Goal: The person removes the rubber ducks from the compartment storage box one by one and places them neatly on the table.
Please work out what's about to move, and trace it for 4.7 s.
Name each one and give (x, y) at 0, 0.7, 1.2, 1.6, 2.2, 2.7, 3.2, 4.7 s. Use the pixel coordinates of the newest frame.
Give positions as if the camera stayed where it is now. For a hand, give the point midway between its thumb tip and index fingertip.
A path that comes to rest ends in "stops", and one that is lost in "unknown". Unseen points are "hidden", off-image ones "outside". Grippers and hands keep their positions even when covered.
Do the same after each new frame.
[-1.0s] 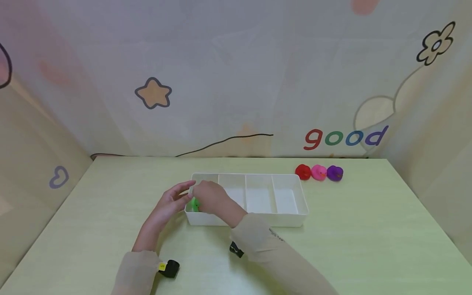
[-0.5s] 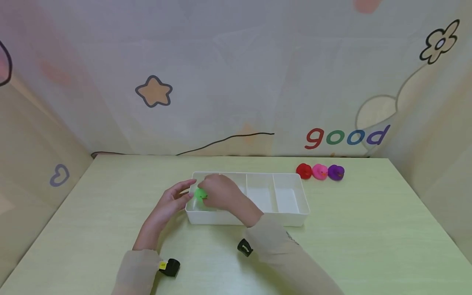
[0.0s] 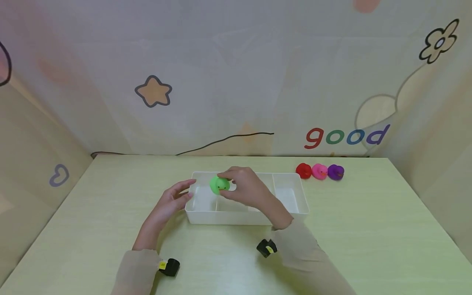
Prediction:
green rubber duck: (219, 185) (269, 177) (303, 172) (329, 169) (348, 167) (357, 167) (355, 172) (352, 174)
right hand: (223, 182) (272, 175) (304, 170) (329, 165) (345, 163) (354, 164) (352, 168) (349, 169)

